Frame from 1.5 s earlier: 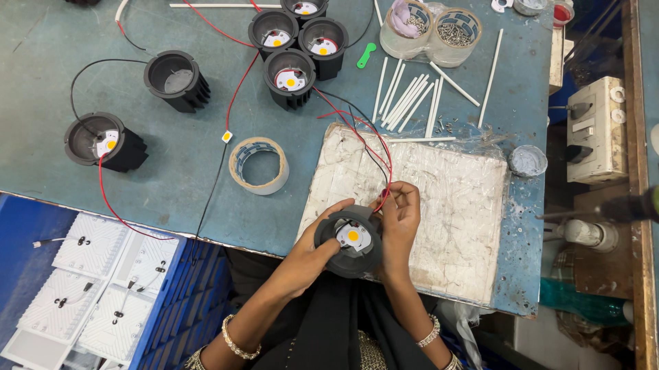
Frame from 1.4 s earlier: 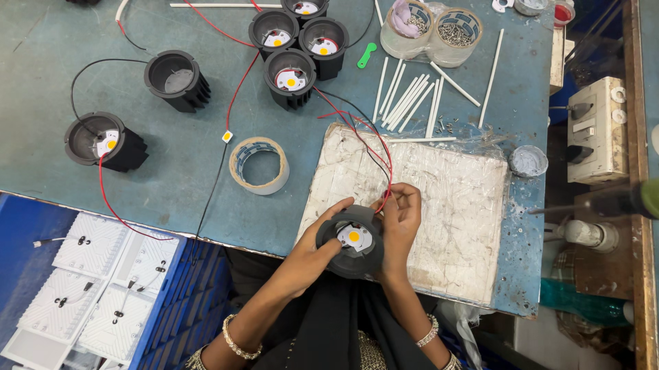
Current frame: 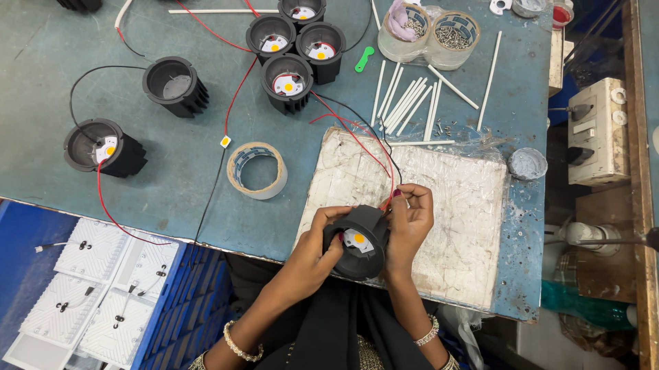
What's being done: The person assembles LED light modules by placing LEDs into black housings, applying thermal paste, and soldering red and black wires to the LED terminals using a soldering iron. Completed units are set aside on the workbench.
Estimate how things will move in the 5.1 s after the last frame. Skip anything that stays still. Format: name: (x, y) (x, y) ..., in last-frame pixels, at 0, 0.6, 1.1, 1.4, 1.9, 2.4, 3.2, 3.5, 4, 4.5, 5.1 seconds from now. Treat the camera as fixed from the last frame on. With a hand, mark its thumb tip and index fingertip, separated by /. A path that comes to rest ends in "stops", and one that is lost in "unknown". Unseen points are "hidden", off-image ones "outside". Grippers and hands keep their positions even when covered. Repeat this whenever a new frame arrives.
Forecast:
black housing with wired LED: (357, 243) (356, 240) (354, 240) (348, 243) (331, 240) outside outside outside stops
black finned housing: (175, 86) (175, 86) (175, 86) (175, 86) (175, 86) (175, 86) (175, 86) (175, 86) (171, 74) (351, 194) (353, 195)
left hand: (340, 237)/(347, 208) (339, 233)/(344, 210) (336, 228)/(342, 213) (336, 231)/(336, 216) (317, 230)/(314, 209) outside outside outside (182, 103)/(158, 37) (333, 231)/(359, 169) (216, 141)/(200, 132)
right hand: (396, 195)/(399, 189) (394, 195)/(397, 190) (397, 198)/(405, 189) (397, 197)/(417, 189) (441, 196)/(484, 188) (404, 215)/(418, 195) (395, 206)/(398, 194) (401, 200)/(397, 194) (405, 194)/(402, 186) (447, 205)/(446, 196) (439, 195)/(435, 191)

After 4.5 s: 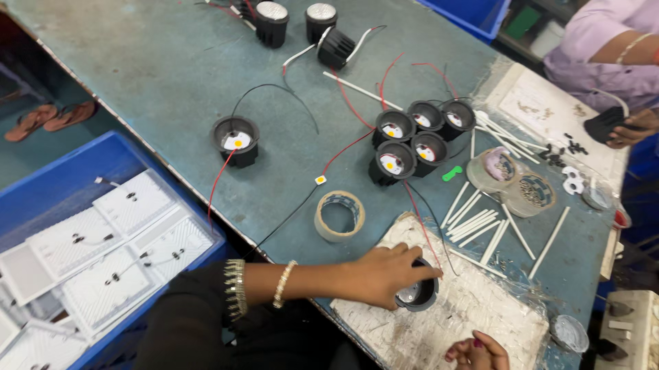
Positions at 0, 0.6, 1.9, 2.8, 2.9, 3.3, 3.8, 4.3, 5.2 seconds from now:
LED chip with red and black wires: (320, 180) (323, 181) outside outside stops
small white paste spatula: hidden hidden hidden (591, 348) (588, 348) (593, 353) (586, 358) (575, 354) (591, 345)
left hand: (397, 311)/(445, 272) (325, 188)/(317, 175) outside outside stops
right hand: (478, 343)/(480, 334) (474, 330)/(472, 324) outside (598, 352)/(600, 348) (597, 352)/(595, 350) (608, 360)/(604, 358) (599, 363)/(598, 364) (583, 361)/(578, 361) (606, 351)/(603, 345)

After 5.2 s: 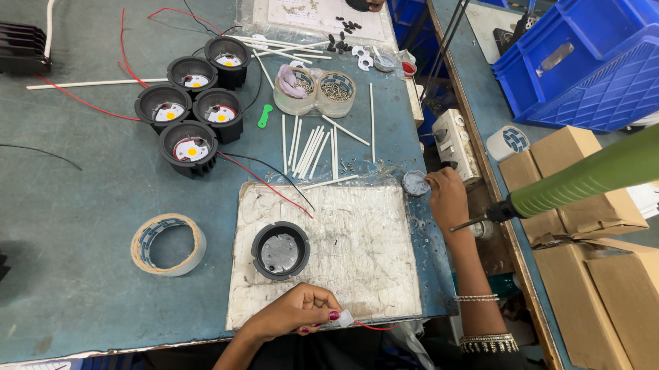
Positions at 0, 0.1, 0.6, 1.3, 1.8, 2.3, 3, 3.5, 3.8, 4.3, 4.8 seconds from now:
LED chip with red and black wires: (345, 318) (346, 318) (346, 318) (349, 305) (348, 300) (345, 292) (343, 291) (342, 293) (342, 294) stops
small white paste spatula: (422, 182) (423, 182) (426, 183) (431, 191) (421, 234) (378, 278) (344, 286) (337, 296) (337, 299) (339, 302) (342, 301)
left hand: (335, 314)/(338, 320) (335, 314)/(338, 320) (336, 315)/(339, 319) (334, 310)/(346, 306) (330, 302)/(346, 303) (329, 297)/(343, 295) (329, 296)/(338, 296) (329, 292)/(335, 297) (328, 293)/(332, 298) (331, 292)/(332, 301) (332, 294)/(330, 304)
right hand: (432, 180)/(428, 177) (432, 181)/(428, 178) (434, 183)/(434, 181) (445, 192)/(440, 191) (437, 236)/(429, 233) (402, 275)/(392, 277) (372, 299)/(367, 286) (358, 322)/(355, 309) (360, 329)/(355, 314) (370, 329)/(361, 314) (379, 324)/(371, 310)

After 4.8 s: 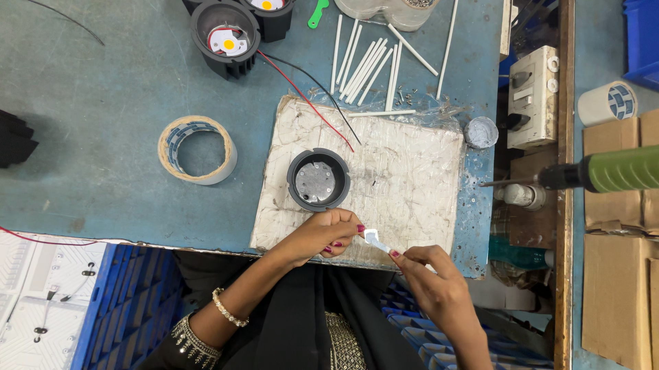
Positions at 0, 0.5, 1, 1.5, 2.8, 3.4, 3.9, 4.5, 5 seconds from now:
black finned housing: (318, 180) (318, 180) (318, 180) (318, 180) (318, 180) (318, 180) (318, 180) (329, 180) (334, 174)
LED chip with red and black wires: (371, 235) (372, 237) (372, 245) (373, 243) (357, 191) (332, 180) (319, 182) (332, 181) (332, 181)
small white paste spatula: (379, 245) (425, 219) (487, 144) (502, 151) stops
left hand: (359, 229)/(355, 237) (360, 229)/(357, 237) (359, 242)/(359, 246) (356, 243)/(364, 243) (311, 189)/(308, 185) (292, 185)/(287, 184) (304, 180)/(295, 174) (335, 212)/(295, 151) (339, 199)/(309, 147)
right hand: (403, 270)/(398, 255) (441, 230)/(435, 223) (498, 147)/(498, 142) (435, 232)/(426, 225) (386, 203)/(388, 193) (376, 197)/(338, 177) (352, 201)/(324, 177) (399, 110)/(395, 99) outside

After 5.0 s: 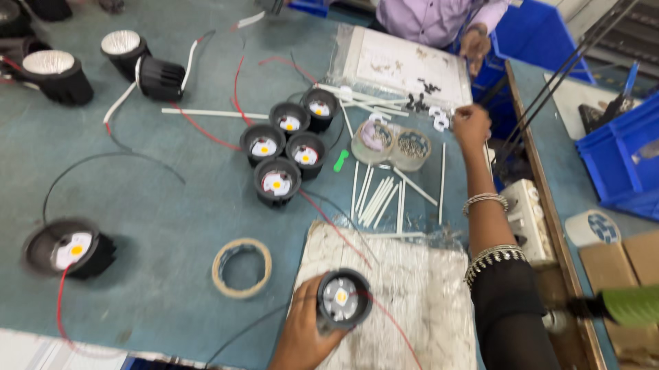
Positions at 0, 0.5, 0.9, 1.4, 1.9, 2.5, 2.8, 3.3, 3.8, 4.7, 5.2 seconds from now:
black finned housing: (344, 298) (338, 300) (338, 305) (347, 311) (344, 328) (352, 336) stops
white plastic LED holder: hidden hidden (423, 142) (386, 205) (339, 325) (346, 331) (352, 338) (350, 341) stops
long white sleeve tube: (442, 183) (442, 183) (441, 205) stops
left hand: (349, 323)/(322, 274) (344, 281)/(315, 244) (347, 295)/(319, 255) (355, 341)/(329, 293) (352, 354)/(327, 307) (331, 359)/(322, 335) (344, 340)/(343, 321) (342, 332)/(341, 323) (338, 347)/(346, 322) (335, 345)/(350, 326) (333, 339)/(346, 327)
right hand: (458, 112)/(459, 108) (424, 127)/(426, 121) (416, 147)/(419, 140) (397, 220)/(393, 205) (345, 330)/(352, 314) (389, 312)/(387, 306) (386, 310)/(384, 305) stops

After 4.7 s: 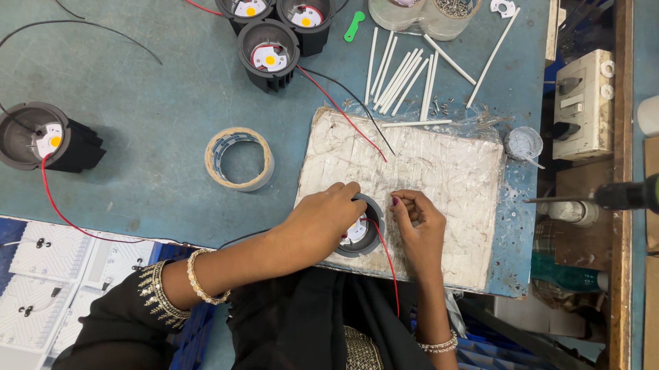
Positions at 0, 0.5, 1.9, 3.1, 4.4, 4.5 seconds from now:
left hand: (339, 232)/(355, 214) (338, 226)/(352, 215) (339, 233)/(345, 208) (341, 233)/(346, 211) (336, 238)/(340, 214) (334, 239)/(339, 215)
right hand: (396, 202)/(394, 195) (395, 202)/(393, 195) (392, 203)/(391, 197) (382, 214)/(381, 196) (345, 252)/(364, 202) (345, 252)/(364, 201)

